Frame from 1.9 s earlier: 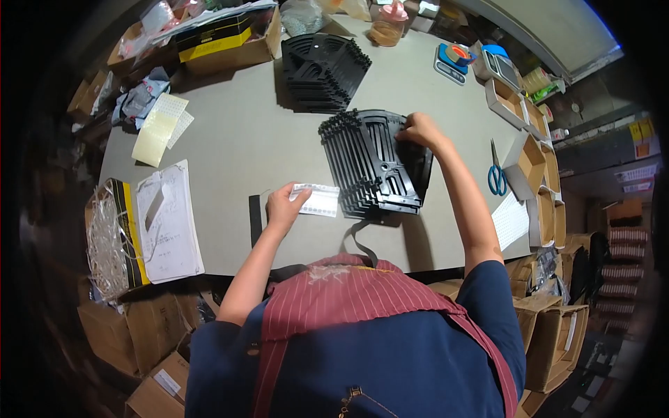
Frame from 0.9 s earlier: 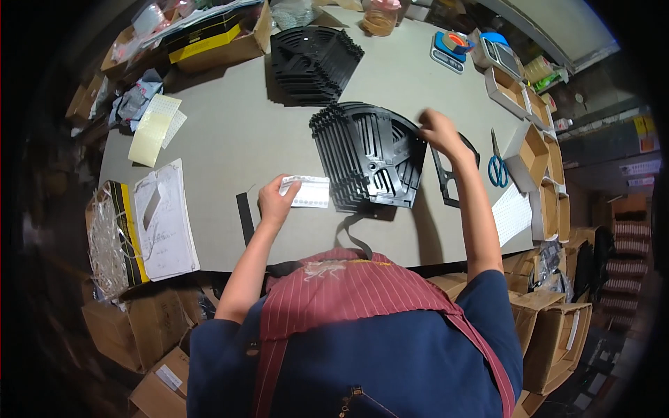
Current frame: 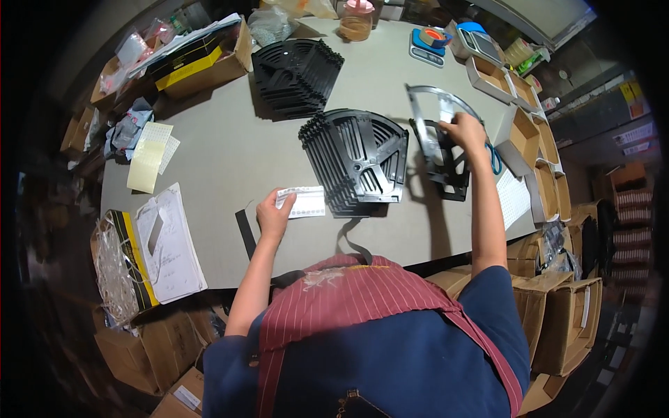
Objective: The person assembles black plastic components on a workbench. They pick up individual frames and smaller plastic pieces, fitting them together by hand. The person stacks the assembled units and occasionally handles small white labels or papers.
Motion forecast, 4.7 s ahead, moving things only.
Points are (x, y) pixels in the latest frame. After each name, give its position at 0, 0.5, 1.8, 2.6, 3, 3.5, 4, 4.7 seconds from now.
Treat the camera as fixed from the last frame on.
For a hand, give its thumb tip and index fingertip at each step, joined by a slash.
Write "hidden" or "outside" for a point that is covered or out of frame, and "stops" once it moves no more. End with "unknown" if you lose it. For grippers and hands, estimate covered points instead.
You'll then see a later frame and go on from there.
white sticker sheet: (303, 202) (306, 193) (309, 194) (308, 192) (320, 192) (326, 199) (311, 198) (311, 199)
black fan-shaped plastic frame: (444, 136) (448, 158) (448, 158) hidden hidden hidden hidden hidden
black fan-shaped plastic frame: (372, 157) (372, 157) (372, 157) (463, 153) (450, 158) (450, 158) (450, 158) hidden
black fan-shaped plastic frame: hidden hidden hidden (364, 158) (364, 158) (364, 158) (363, 156) (393, 134)
left hand: (293, 195)/(288, 195) (293, 188)/(293, 188) (299, 190)/(295, 190) (297, 188)/(297, 189) (305, 188)/(305, 190) (317, 193)/(316, 190) (298, 193)/(297, 194) (297, 194)/(293, 193)
right hand: (439, 125)/(453, 129) (409, 139)/(415, 136) (377, 129)/(382, 123) (459, 148)/(473, 146) (371, 162)/(374, 156) (339, 185)/(336, 177) (362, 138)/(363, 134) (393, 125)/(408, 128)

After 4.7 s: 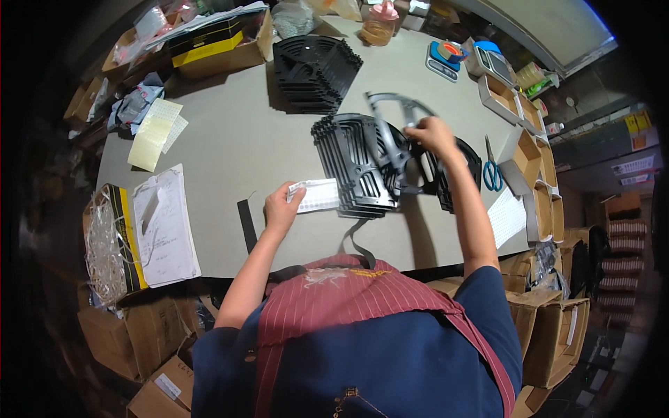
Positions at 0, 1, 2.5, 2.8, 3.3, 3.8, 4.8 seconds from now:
white sticker sheet: (316, 195) (318, 195) (339, 194) (335, 199) (315, 194) stops
black fan-shaped plastic frame: (405, 141) (460, 168) hidden hidden hidden hidden hidden
black fan-shaped plastic frame: (366, 164) (372, 160) (461, 173) (461, 173) (461, 173) hidden hidden
black fan-shaped plastic frame: hidden hidden (373, 154) (373, 154) (368, 162) (401, 144) (461, 166)
left hand: (303, 189)/(298, 187) (306, 188)/(299, 187) (323, 186)/(329, 180) (322, 184)/(331, 188) (293, 186)/(297, 187) stops
right hand: (405, 133)/(418, 137) (376, 130)/(375, 126) (349, 180)/(349, 173) (349, 193)/(342, 189) (366, 142)/(374, 141) (403, 135)/(413, 141) (366, 138)/(373, 129)

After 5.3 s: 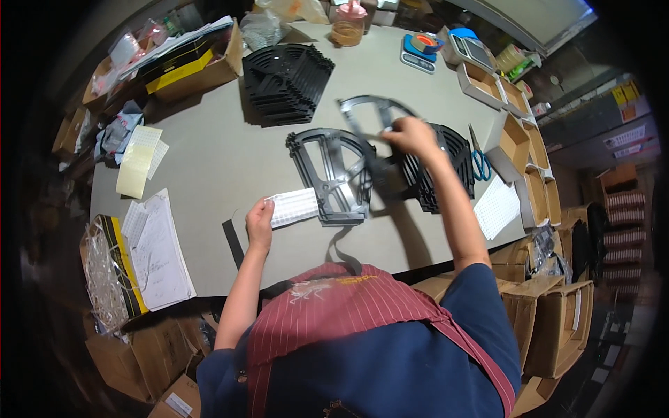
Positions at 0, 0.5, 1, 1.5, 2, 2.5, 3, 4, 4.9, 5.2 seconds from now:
white sticker sheet: (294, 207) (292, 205) (322, 210) (297, 209) (302, 214) (301, 217) stops
black fan-shaped plastic frame: (380, 143) (442, 164) (443, 161) (443, 161) (443, 161) hidden hidden hidden hidden hidden
black fan-shaped plastic frame: (334, 175) (334, 175) (334, 175) (334, 175) (337, 174) (455, 148) (447, 161) hidden hidden hidden
black fan-shaped plastic frame: hidden hidden hidden hidden hidden (335, 175) (335, 175) (461, 149) (443, 162) (443, 162)
left hand: (270, 202)/(277, 202) (266, 197)/(277, 192) (303, 197)/(315, 196) (272, 198)/(282, 202) (277, 202)/(287, 200) (278, 202)/(286, 208) stops
right hand: (382, 135)/(397, 136) (434, 148)/(445, 146) (316, 192)/(314, 185) (340, 153)/(341, 150) (332, 161)/(352, 152) (452, 136)/(463, 133) (362, 148)/(358, 141) (462, 139)/(474, 134) (290, 201)/(290, 194) (299, 195)/(298, 186)

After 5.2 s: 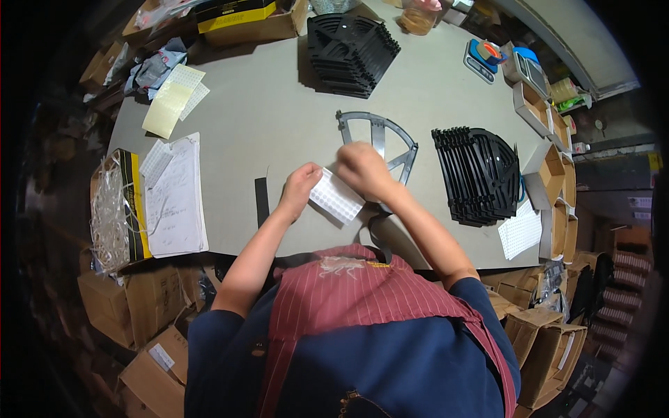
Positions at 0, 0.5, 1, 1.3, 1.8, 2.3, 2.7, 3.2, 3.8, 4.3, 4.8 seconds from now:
white sticker sheet: (336, 196) (336, 196) (337, 197) (336, 197) (336, 196) (336, 195) (338, 194) (339, 188) (242, 161) (302, 223) (371, 261)
black fan-shaped plastic frame: (377, 155) (376, 158) (493, 140) (485, 173) (488, 177) (485, 163) (480, 106) (483, 89) stops
left hand: (320, 172)/(324, 177) (319, 171)/(324, 177) (318, 171)/(321, 176) (316, 171)/(320, 175) (314, 170)/(317, 174) (314, 170)/(316, 175) (314, 173)/(314, 175) (323, 165)/(323, 168) (240, 173)/(240, 159) (300, 237)/(286, 192) (346, 249)/(338, 219)
right hand: (342, 169)/(344, 160) (377, 145)/(394, 147) (496, 137)/(505, 140) (490, 162)/(501, 162) (453, 224)/(464, 180) (442, 203)/(447, 172) (443, 135)/(448, 106) (462, 119)/(463, 89) (364, 174)/(365, 156) (340, 217)/(337, 212) (390, 238)/(384, 233)

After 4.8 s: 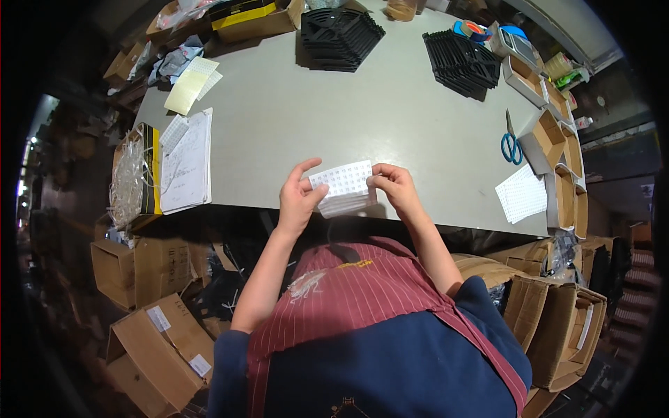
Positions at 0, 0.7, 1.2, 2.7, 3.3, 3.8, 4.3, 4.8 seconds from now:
white sticker sheet: (343, 186) (514, 156) (479, 157) (523, 183) stops
bundle of black plastic frames: hidden (231, 300) (231, 300) (231, 300) (231, 300) (228, 293) (216, 292) (184, 271)
white tie string: hidden (233, 307) (233, 307) (233, 307) (233, 307) (236, 296) (214, 295) (167, 294)
left hand: (326, 186)/(319, 161) (288, 247)/(266, 239) (269, 291)/(250, 285) (283, 305)/(282, 305) (274, 323)/(274, 324) (240, 290)/(250, 311) (226, 289)/(220, 297) (176, 299)/(170, 292)
right hand: (370, 179)/(365, 176) (516, 177)/(508, 172) (497, 159)/(493, 163) (476, 143)/(473, 157) (258, 173)/(273, 170) (254, 162)/(264, 161) (261, 162)/(265, 160) (237, 187)/(241, 185)

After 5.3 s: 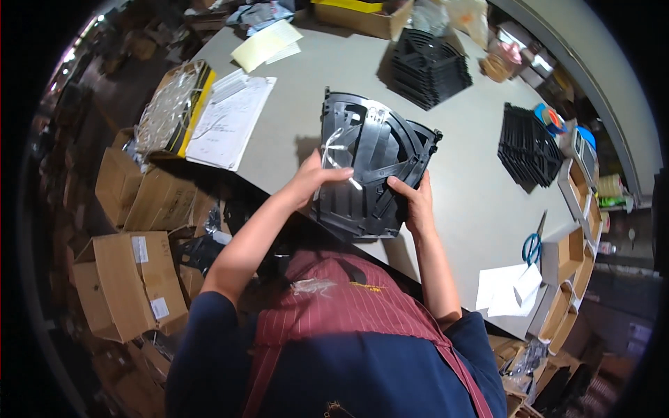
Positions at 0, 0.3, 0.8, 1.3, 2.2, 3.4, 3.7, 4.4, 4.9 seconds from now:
white tie string: (334, 152) (352, 146) (346, 144) (332, 139) (366, 136) (309, 171) (318, 132) hidden hidden
left hand: (350, 170)/(346, 147) (349, 165)/(341, 146) (337, 152)/(340, 157) (315, 134)/(322, 129) (358, 165)/(361, 159) (335, 151)/(336, 146) (317, 128)/(319, 131) (209, 114)/(197, 97) (354, 153)/(359, 164)
right hand: (393, 178)/(405, 162) (414, 174)/(436, 156) (368, 136)/(361, 118) (370, 146)/(361, 124) (372, 144)/(364, 130) (375, 143)/(365, 124) (378, 145)/(368, 128) (382, 145)/(367, 123) (402, 184)/(426, 185)

